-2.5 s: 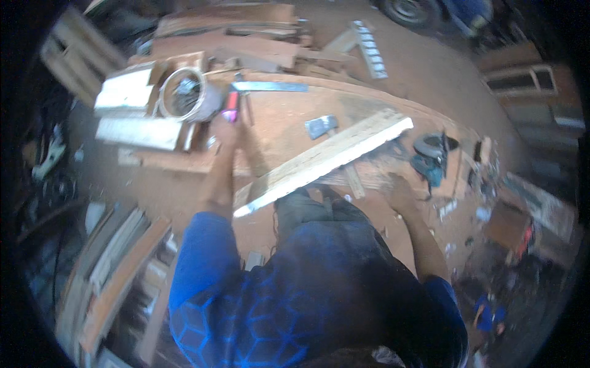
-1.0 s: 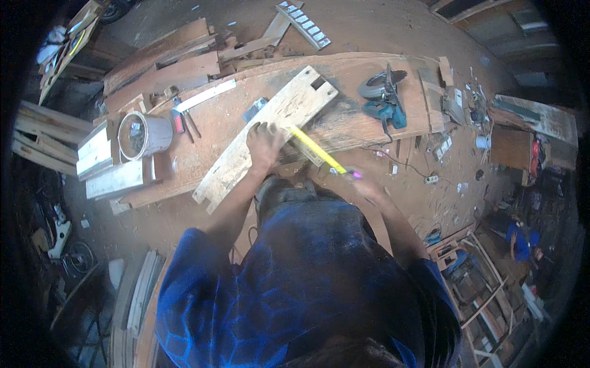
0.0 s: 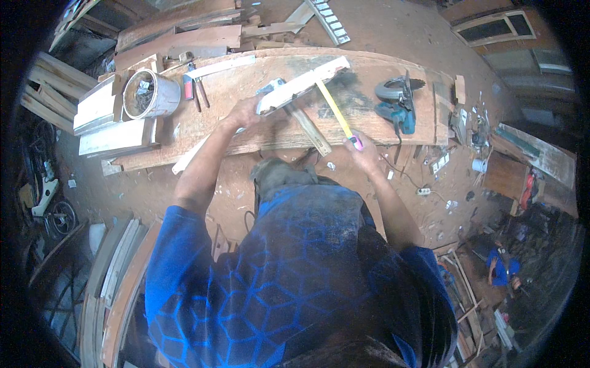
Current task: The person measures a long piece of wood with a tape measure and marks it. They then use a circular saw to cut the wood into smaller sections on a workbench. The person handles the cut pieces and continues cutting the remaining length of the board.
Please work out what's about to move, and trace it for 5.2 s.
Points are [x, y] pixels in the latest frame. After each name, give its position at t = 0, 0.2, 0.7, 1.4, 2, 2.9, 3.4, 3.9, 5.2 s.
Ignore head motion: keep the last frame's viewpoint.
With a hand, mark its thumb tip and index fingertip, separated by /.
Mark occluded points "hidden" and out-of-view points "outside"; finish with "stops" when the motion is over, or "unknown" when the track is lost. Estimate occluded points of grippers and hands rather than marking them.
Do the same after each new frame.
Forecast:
long pale wooden board with white ribbed underside: [263, 109] [260, 109] [262, 107] [274, 129] [272, 134] [269, 134] [255, 137] [258, 134] [252, 96]
pink tape measure: [357, 143] [351, 144] [351, 145] [422, 127] [423, 117] hidden hidden [418, 108] [418, 108]
left hand: [264, 119]/[266, 96] [261, 120]/[264, 96] [262, 121]/[264, 96] [278, 141]/[282, 116] [262, 167]/[237, 151] [226, 168]/[232, 160] [225, 167]/[218, 168] [227, 166]/[223, 165] [258, 100]/[234, 96]
right hand: [344, 141]/[351, 132] [340, 142]/[352, 132] [339, 144]/[354, 133] [416, 121]/[426, 125] [424, 127]/[427, 128] [341, 89]/[354, 73] [341, 87]/[351, 85] [343, 86]/[353, 85] [377, 109]/[377, 107]

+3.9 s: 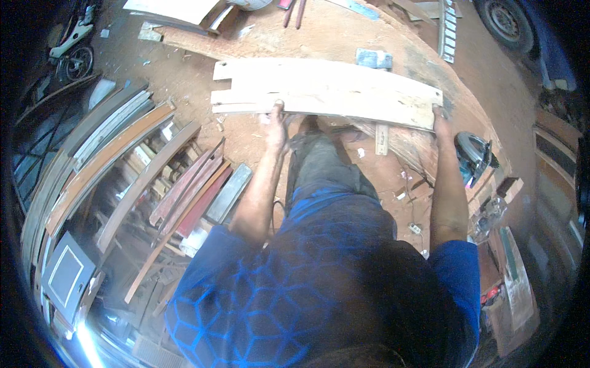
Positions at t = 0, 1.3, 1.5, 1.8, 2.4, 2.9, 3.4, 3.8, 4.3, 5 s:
long pale wooden board with white ribbed underside: [328, 89] [354, 51] [359, 53] [348, 52] [353, 54] [350, 55] [344, 53] [342, 54] [346, 55] [362, 64]
teal circular saw: [475, 156] [470, 153] [472, 159] [486, 170] [486, 170] [486, 170] [486, 170] [486, 170] [486, 170] [469, 144]
left hand: [279, 102]/[273, 97] [358, 61]/[334, 37] [363, 63]/[339, 38] [353, 63]/[334, 43] [365, 71]/[355, 49] [354, 68]/[345, 46] [349, 66]/[342, 42] [347, 67]/[339, 44] [346, 67]/[343, 46] [359, 86]/[354, 56]
right hand: [434, 105]/[439, 109] [445, 147]/[445, 144] [444, 147]/[444, 149] [404, 233]/[389, 211] [521, 228]/[525, 207] unknown

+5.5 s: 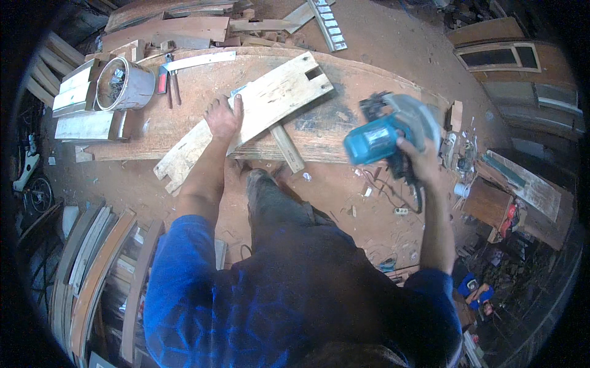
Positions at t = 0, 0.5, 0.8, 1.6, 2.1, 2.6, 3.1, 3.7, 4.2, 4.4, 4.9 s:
long pale wooden board with white ribbed underside: [247, 115] [246, 115] [245, 115] [243, 116] [243, 119] [240, 122] [223, 138] [243, 122] [239, 126] [241, 126] [247, 123]
teal circular saw: [392, 133] [321, 139] [318, 135] [311, 121] [300, 106] [289, 86] [274, 84] [315, 85] [389, 104] stops
small wooden offcut block: hidden hidden hidden hidden hidden hidden hidden hidden [322, 87] [322, 87] [332, 110]
left hand: [239, 98]/[225, 101] [238, 96]/[225, 102] [238, 96]/[226, 103] [238, 98]/[228, 105] [238, 99]/[228, 109] [240, 101]/[230, 109] stops
right hand: [399, 142]/[400, 123] [325, 166]/[330, 153] [321, 165]/[330, 151] [314, 155]/[322, 143] [304, 143]/[313, 130] [296, 125]/[301, 113] [291, 111]/[294, 103] [327, 121]/[335, 103] [357, 117]/[359, 111] [327, 105]/[330, 84] [339, 109]/[328, 104]

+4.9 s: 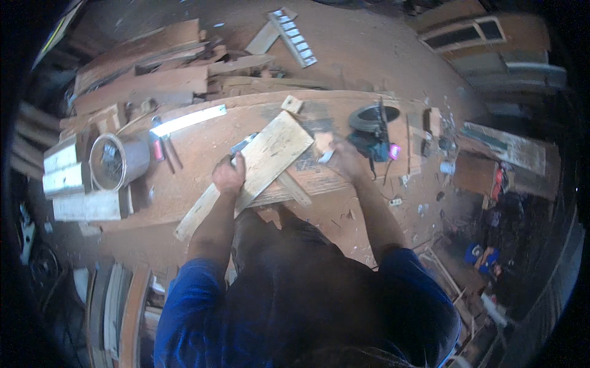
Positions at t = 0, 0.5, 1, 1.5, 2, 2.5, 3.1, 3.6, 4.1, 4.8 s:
small wooden offcut block: [324, 145] [391, 213] hidden hidden hidden hidden hidden hidden hidden hidden
small wooden offcut block: [291, 105] [291, 105] [293, 107] [275, 98] [260, 108] [316, 199] [331, 211] [325, 212] hidden hidden
left hand: [239, 154]/[232, 160] [239, 153]/[231, 158] [240, 154]/[233, 160] [237, 153]/[230, 159] [234, 156]/[228, 163] [236, 154]/[229, 160] [238, 153]/[231, 159] [237, 153]/[230, 159] [236, 154]/[228, 159] [238, 161]/[219, 149]
right hand: [331, 144]/[319, 140] [389, 208]/[383, 206] [297, 103]/[313, 93] [293, 105]/[303, 90] [255, 118]/[261, 96] [312, 214]/[307, 202] [332, 226]/[327, 212] [326, 229]/[319, 219] [410, 279]/[413, 276] [308, 208]/[310, 200]

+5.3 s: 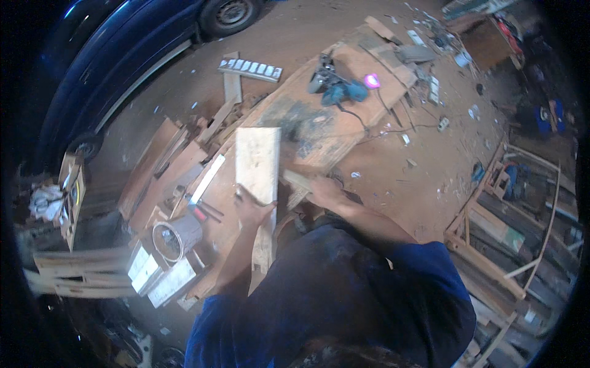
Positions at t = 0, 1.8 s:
long pale wooden board with white ribbed underside: [258, 191] [274, 195]
axe with wooden handle: [295, 178] [350, 98]
left hand: [274, 205]/[236, 186] [263, 230]/[271, 226]
right hand: [311, 196]/[312, 183] [237, 185]/[239, 179]

